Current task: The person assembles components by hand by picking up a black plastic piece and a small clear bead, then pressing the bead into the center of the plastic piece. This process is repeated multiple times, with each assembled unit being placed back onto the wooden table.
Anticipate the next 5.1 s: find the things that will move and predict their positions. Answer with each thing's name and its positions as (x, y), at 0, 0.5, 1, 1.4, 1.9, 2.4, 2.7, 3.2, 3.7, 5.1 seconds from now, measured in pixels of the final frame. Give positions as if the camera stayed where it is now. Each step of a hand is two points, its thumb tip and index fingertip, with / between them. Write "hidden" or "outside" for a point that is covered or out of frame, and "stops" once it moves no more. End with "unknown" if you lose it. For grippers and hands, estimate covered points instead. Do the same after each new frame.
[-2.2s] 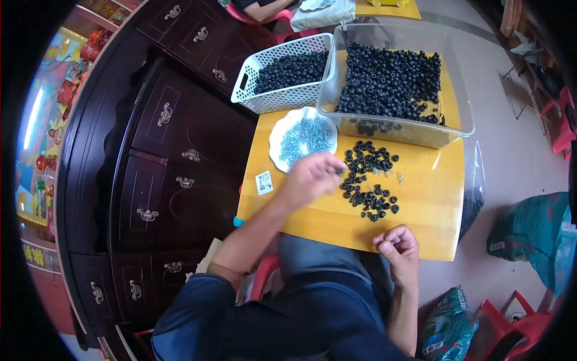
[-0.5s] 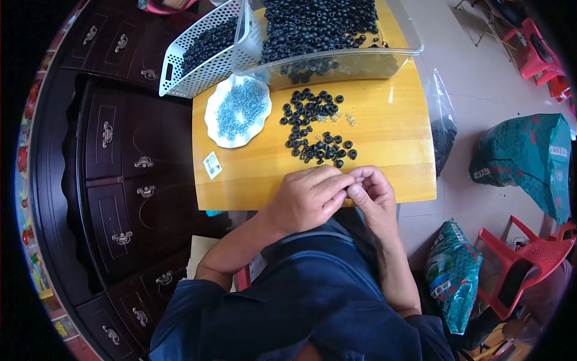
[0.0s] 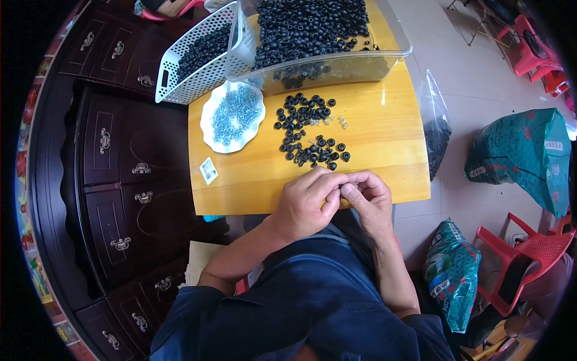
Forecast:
black plastic ring piece: (342, 187) (344, 183) (361, 175) (371, 170) (371, 169) (368, 170) (367, 170) (366, 170) stops
left hand: (335, 189)/(347, 178) (337, 184)/(340, 178) (329, 181)/(332, 168) (331, 173)/(338, 157) (316, 155)/(324, 146) (339, 133)/(347, 126) (340, 134)/(341, 131) (340, 133)/(340, 133) (339, 132)/(341, 127) (352, 171)/(351, 169)
right hand: (347, 188)/(345, 182) (349, 186)/(348, 180) (364, 178)/(364, 172) (374, 173)/(375, 162) (375, 171)/(374, 160) (372, 172)/(369, 161) (371, 172)/(368, 162) (371, 173)/(367, 162) (370, 173)/(367, 163) (366, 174)/(365, 164)

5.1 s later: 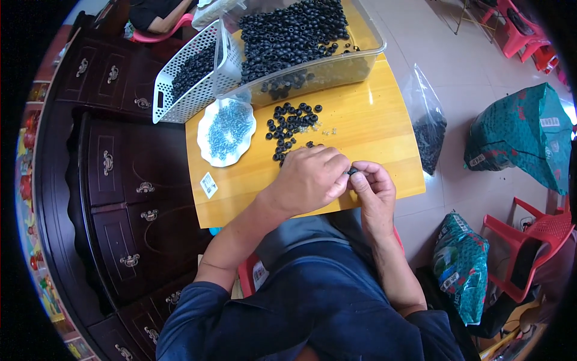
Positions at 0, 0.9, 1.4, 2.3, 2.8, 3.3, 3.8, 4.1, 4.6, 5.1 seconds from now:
black plastic ring piece: (352, 171) (381, 172) (351, 181) (355, 176) (371, 171) (368, 171) (360, 173) (350, 179) (342, 183) (339, 186)
small black plastic plug: hidden hidden hidden hidden (310, 174) (311, 174) (312, 175) (332, 184) stops
left hand: (342, 173)/(340, 171) (314, 175)/(316, 171) (325, 179)/(327, 167) (331, 192)/(334, 167) (302, 172)/(304, 168) (310, 177)/(312, 170) (313, 178)/(310, 174) (328, 188)/(325, 180) (336, 189)/(332, 183) (336, 192)/(328, 186)
right hand: (356, 175)/(355, 165) (389, 176)/(378, 163) (359, 180)/(351, 172) (364, 177)/(355, 170) (380, 172)/(370, 162) (377, 173)/(367, 163) (369, 173)/(361, 166) (358, 179)/(351, 172) (349, 183)/(344, 178) (346, 186)/(344, 180)

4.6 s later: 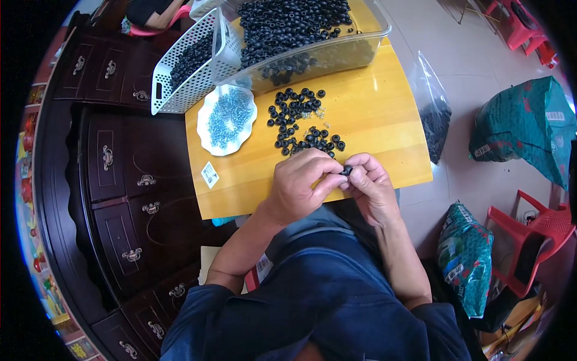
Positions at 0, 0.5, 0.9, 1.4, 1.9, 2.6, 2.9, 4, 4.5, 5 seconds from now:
black plastic ring piece: (347, 170) (345, 173) (344, 180) (337, 189) (335, 198) (328, 191) hidden hidden hidden hidden
left hand: (342, 176)/(337, 170) (342, 180)/(333, 173) (341, 190)/(336, 175) (339, 203)/(345, 182) (340, 209)/(336, 194) (332, 203)/(328, 185) (228, 132)/(226, 124) (292, 164)/(289, 155) (301, 149)/(300, 141) (306, 139)/(306, 129)
right hand: (355, 170)/(350, 164) (352, 173)/(350, 167) (349, 179)/(347, 171) (345, 188)/(347, 175) (344, 195)/(345, 182) (344, 194)/(346, 179) (348, 191)/(347, 176) (342, 189)/(340, 180) stops

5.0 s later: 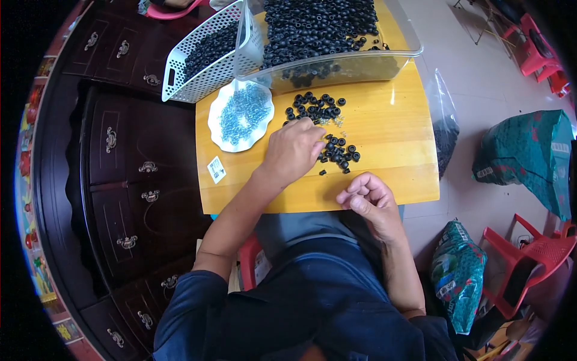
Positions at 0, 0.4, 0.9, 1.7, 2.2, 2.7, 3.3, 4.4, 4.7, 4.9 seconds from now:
black plastic ring piece: hidden hidden hidden (368, 153) (373, 165) (363, 171) (352, 179) (365, 168) (385, 159) (394, 158)
small clear bead: hidden hidden (299, 162) (313, 170) (344, 171) hidden hidden hidden hidden hidden
left hand: (321, 145)/(321, 135) (321, 142)/(317, 137) (294, 165)/(296, 160) (308, 173)/(310, 166) (343, 173)/(339, 167) (353, 174)/(354, 167) (351, 180)/(348, 172) (344, 132)/(341, 130) (337, 133)/(338, 128) (337, 150)/(339, 144)
right hand: (353, 199)/(352, 191) (364, 183)/(366, 178) (363, 153)/(369, 145) (369, 154)/(369, 144) (385, 165)/(369, 157) (378, 167)/(357, 164) (363, 176)/(352, 171) (376, 164)/(363, 165) (397, 159)/(382, 157) (406, 158)/(391, 155)

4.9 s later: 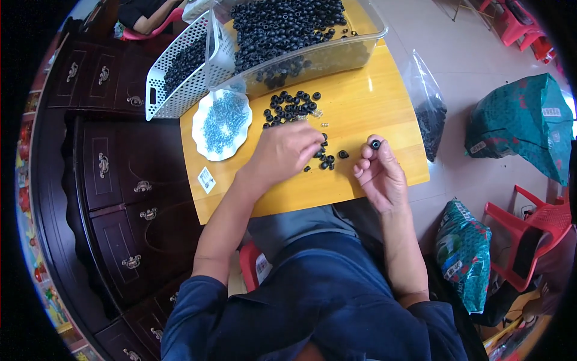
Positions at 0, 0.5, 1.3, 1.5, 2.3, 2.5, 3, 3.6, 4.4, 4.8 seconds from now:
black plastic ring piece: (375, 144) (366, 148) (343, 161) (340, 166) (335, 168) (334, 171) (333, 170) (333, 173) (331, 188) (330, 185)
small black plastic plug: (307, 169) (307, 169) (326, 167) (335, 168) (329, 168) (328, 171) (327, 171) (328, 174) hidden hidden
left hand: (317, 144)/(318, 138) (307, 174)/(307, 163) (318, 170)/(318, 165) (331, 172)/(330, 165) (327, 173)/(326, 165) (326, 174)/(323, 167) (325, 175)/(320, 170) (323, 176)/(320, 172) (330, 198)/(334, 182) (329, 193)/(334, 180)
right hand: (388, 142)/(372, 141) (377, 146)/(364, 142) (353, 160)/(341, 156) (350, 165)/(336, 162) (345, 167)/(334, 164) (343, 169)/(333, 168) (342, 169)/(331, 169) (340, 171)/(331, 172) (335, 184)/(330, 185) (338, 183)/(330, 184)

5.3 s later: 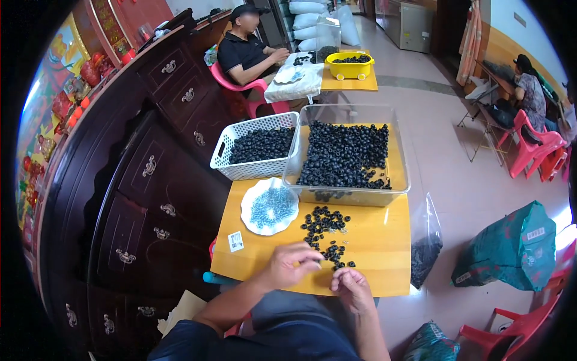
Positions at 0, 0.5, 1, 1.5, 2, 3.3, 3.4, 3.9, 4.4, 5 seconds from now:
black plastic ring piece: (318, 262) (299, 244) (268, 213) hidden hidden hidden hidden hidden hidden hidden
black plastic ring piece: (351, 264) (351, 264) (351, 264) (351, 264) (351, 264) (351, 267) (353, 266) (349, 272) (341, 279) (353, 276)
left hand: (316, 265)/(319, 258) (256, 236)/(264, 221) (267, 226)/(273, 213) (251, 146)/(252, 139) (267, 215)/(271, 212) (327, 283)/(329, 281) (327, 284)/(329, 281) (336, 275)/(340, 266) (334, 281)/(335, 277) (323, 273)/(323, 271)
right hand: (345, 275)/(336, 275) (355, 267)/(347, 268) (361, 266)/(352, 268) (364, 265)/(355, 267) (364, 264)/(360, 262) (357, 270)/(359, 263) (356, 271)/(359, 264) (350, 276)/(350, 271) (343, 285)/(341, 278) (352, 280)/(355, 272)

